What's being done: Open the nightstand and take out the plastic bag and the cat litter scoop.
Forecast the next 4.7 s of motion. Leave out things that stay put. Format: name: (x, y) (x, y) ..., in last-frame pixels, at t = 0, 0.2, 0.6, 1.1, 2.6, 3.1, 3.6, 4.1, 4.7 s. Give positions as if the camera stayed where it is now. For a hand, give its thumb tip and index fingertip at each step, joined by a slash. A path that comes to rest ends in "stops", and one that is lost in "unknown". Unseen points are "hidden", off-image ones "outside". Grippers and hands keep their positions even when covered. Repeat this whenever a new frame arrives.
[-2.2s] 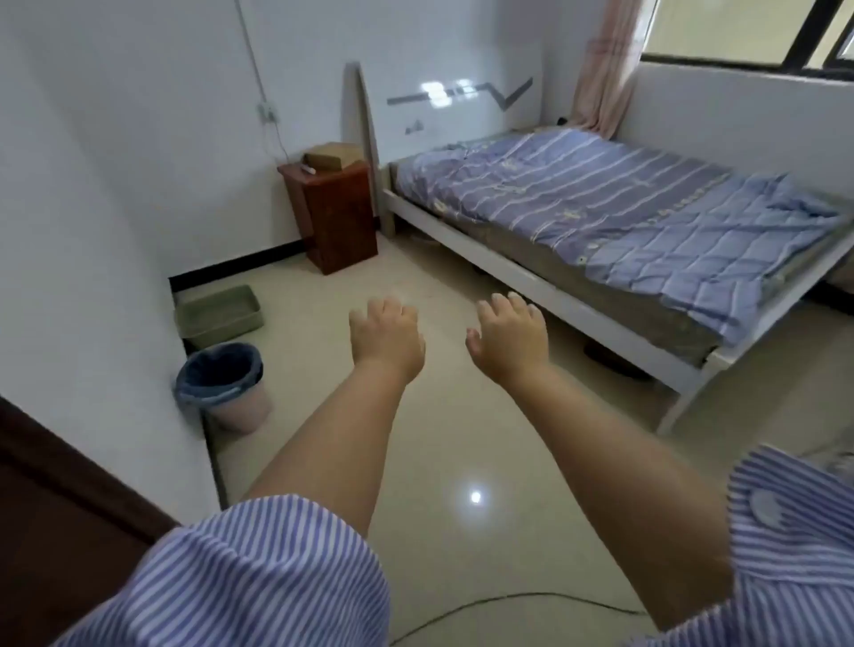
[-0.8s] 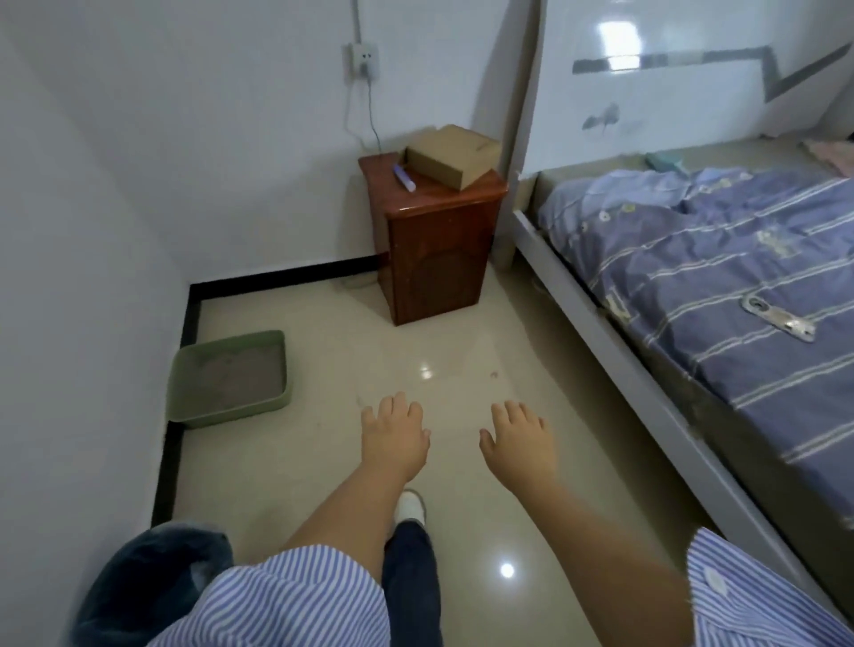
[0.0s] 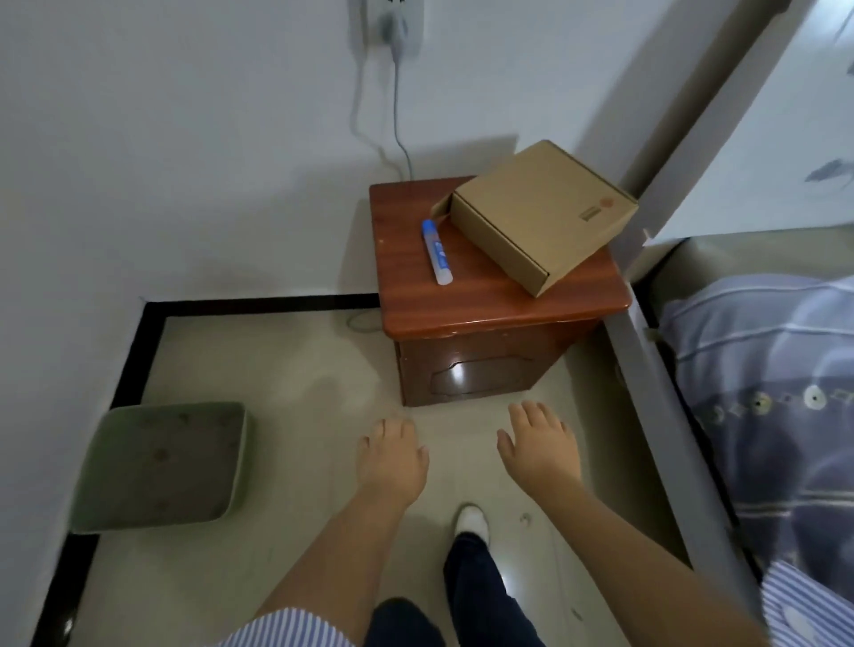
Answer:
reddish-brown wooden nightstand door: (483, 374) (483, 374) (486, 374) (492, 382) (591, 454) (603, 369) stops
clear plastic bag with red print: hidden hidden hidden hidden (456, 355) (456, 355) (456, 355) (447, 338) (449, 389)
left hand: (424, 438)/(410, 417) (426, 393)/(409, 377) (413, 376)/(405, 344) (399, 404)/(403, 385) (582, 407)/(609, 381) (433, 442)/(431, 411) (416, 441)/(414, 422) (433, 406)/(428, 392) (438, 407)/(445, 397)
right hand: (500, 425)/(510, 399) (479, 393)/(488, 372) (473, 397)/(481, 382) (473, 376)/(483, 369) (644, 463)/(653, 443) (513, 431)/(507, 406) (471, 404)/(477, 394) (460, 361)/(463, 348) (475, 377)/(471, 377)

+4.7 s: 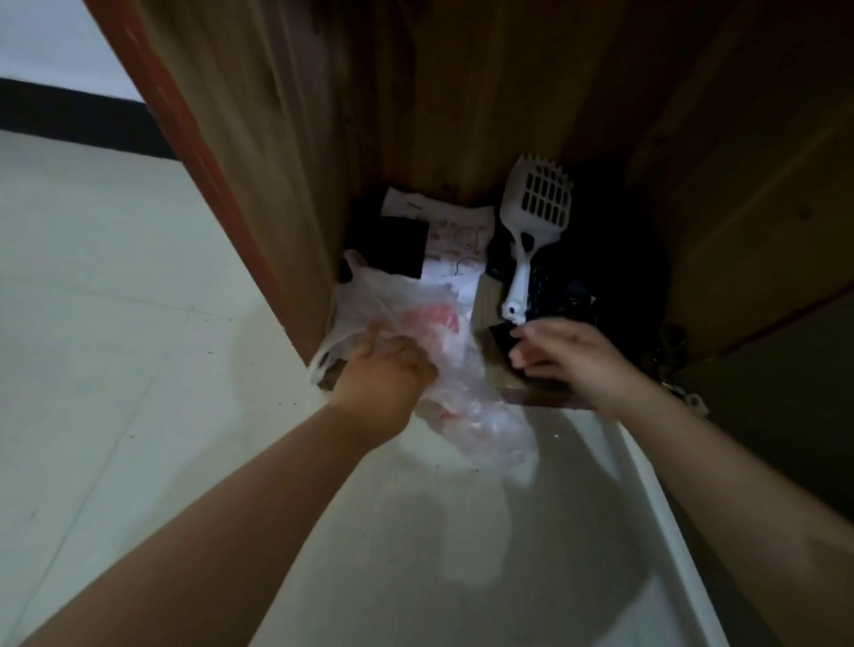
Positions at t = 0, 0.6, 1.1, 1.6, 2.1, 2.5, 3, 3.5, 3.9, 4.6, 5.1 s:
reddish-brown wooden nightstand door: (781, 414) (781, 414) (781, 414) (781, 414) (781, 414) (781, 414) (781, 414) hidden hidden (524, 445) (332, 368)
clear plastic bag with red print: (434, 354) (384, 396) (102, 601) outside outside hidden hidden hidden hidden hidden outside
white slotted litter scoop: (534, 220) (511, 209) (197, 492) outside outside outside stops
left hand: (397, 400)/(421, 378) (346, 458)/(353, 455) (77, 592)/(100, 546) outside outside (159, 507)/(204, 448) unknown
right hand: (515, 336)/(504, 338) (503, 284)/(527, 269) (223, 606)/(244, 572) outside outside (371, 363)/(387, 337) unknown

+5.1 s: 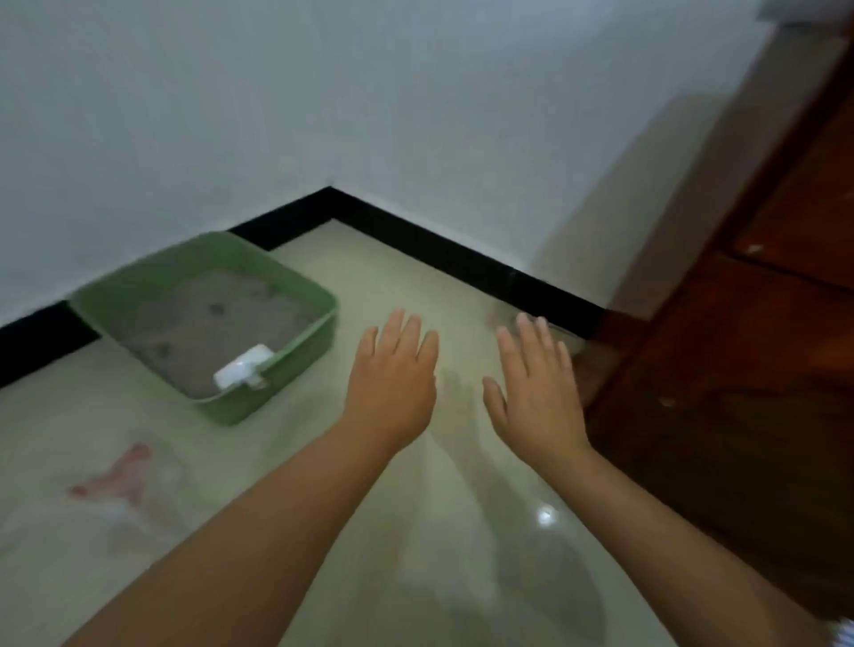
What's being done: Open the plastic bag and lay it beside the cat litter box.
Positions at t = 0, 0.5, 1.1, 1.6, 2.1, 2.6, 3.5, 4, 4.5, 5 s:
clear plastic bag with red print: (113, 494) (113, 494) (71, 513) outside outside outside outside outside outside outside
left hand: (425, 373)/(427, 327) outside outside outside outside outside outside outside outside outside
right hand: (490, 379)/(504, 346) (151, 322)/(177, 305) (86, 545)/(120, 510) outside outside outside (56, 432)/(22, 447) outside outside outside

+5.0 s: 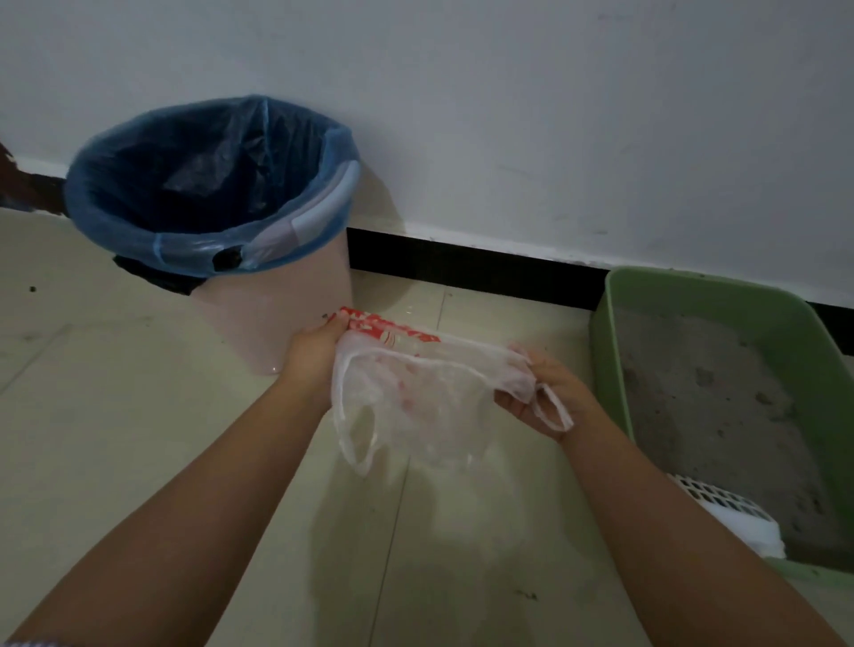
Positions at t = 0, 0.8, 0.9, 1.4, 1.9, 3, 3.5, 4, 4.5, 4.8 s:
clear plastic bag with red print: (420, 387) (423, 403) (409, 407) (456, 406) (441, 394) (439, 431) (455, 431) (441, 449) (466, 433) (447, 453)
left hand: (345, 313)/(360, 334) (375, 393)/(364, 395) (389, 385)/(368, 388) (341, 366)/(287, 370) (398, 369)/(408, 372) (363, 377)/(363, 375) (391, 384)/(409, 404) (373, 387)/(387, 409) (376, 409)/(390, 423) (402, 418)/(403, 410)
right hand: (502, 353)/(506, 351) (513, 359)/(511, 322) (470, 378)/(473, 316) (498, 363)/(491, 386) (491, 445)/(487, 457) (507, 404)/(514, 421) (540, 386)/(539, 386) (517, 474)/(523, 465) (552, 394)/(543, 396) (533, 444)/(534, 425)

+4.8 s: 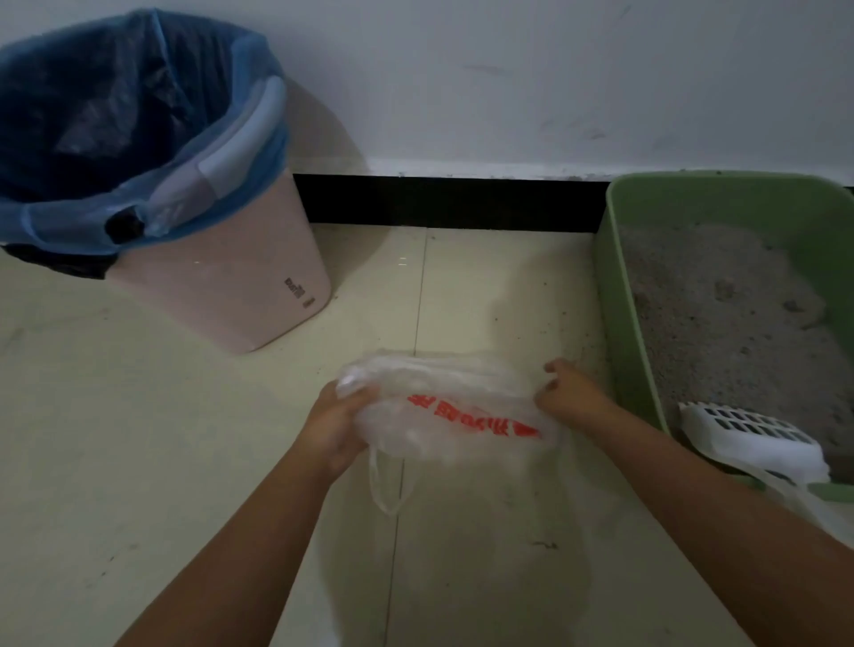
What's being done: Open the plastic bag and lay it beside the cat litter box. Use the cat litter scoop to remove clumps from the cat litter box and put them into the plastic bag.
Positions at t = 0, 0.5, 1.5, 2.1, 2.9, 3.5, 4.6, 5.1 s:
clear plastic bag with red print: (447, 411) (476, 428) (505, 375) (522, 346) (521, 337) stops
white slotted litter scoop: (761, 454) (761, 454) (761, 454) (761, 454) (761, 454) outside (787, 430) (745, 420)
left hand: (389, 384)/(392, 373) (415, 408)/(396, 405) (427, 368)/(416, 304) (465, 350)/(441, 331) (650, 351)/(646, 285) (643, 347)/(630, 291) (666, 393)/(642, 396) (661, 395)/(648, 394)
right hand: (539, 390)/(539, 369) (520, 354)/(519, 357) (524, 366)/(517, 341) (539, 308)/(526, 285) (740, 496)/(775, 473) outside (820, 424)/outside (769, 438)/(814, 456)

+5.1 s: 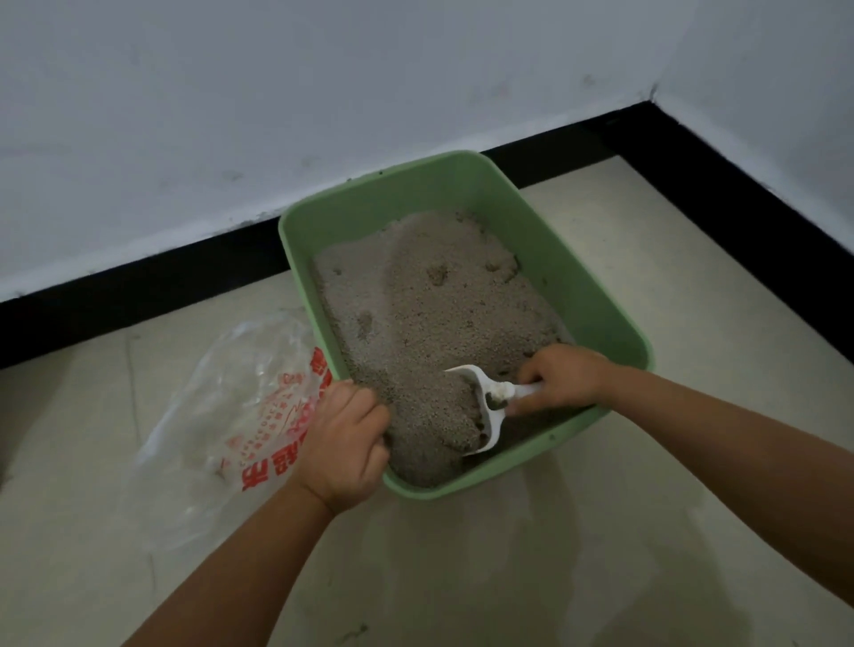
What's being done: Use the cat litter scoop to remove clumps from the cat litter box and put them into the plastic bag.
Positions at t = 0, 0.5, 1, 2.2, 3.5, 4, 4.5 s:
white slotted litter scoop: (467, 404) (451, 342) (450, 312) (354, 350) (472, 387) (431, 381) (460, 297)
left hand: (379, 427)/(374, 428) (380, 422)/(371, 430) (380, 425)/(370, 431) (189, 419)/(130, 419) (404, 454)/(392, 452) stops
right hand: (498, 405)/(536, 401) (500, 362)/(530, 373) (489, 341)/(522, 363) (418, 376)/(444, 398) (527, 385)/(560, 391) (480, 388)/(495, 398) (516, 325)/(519, 348)

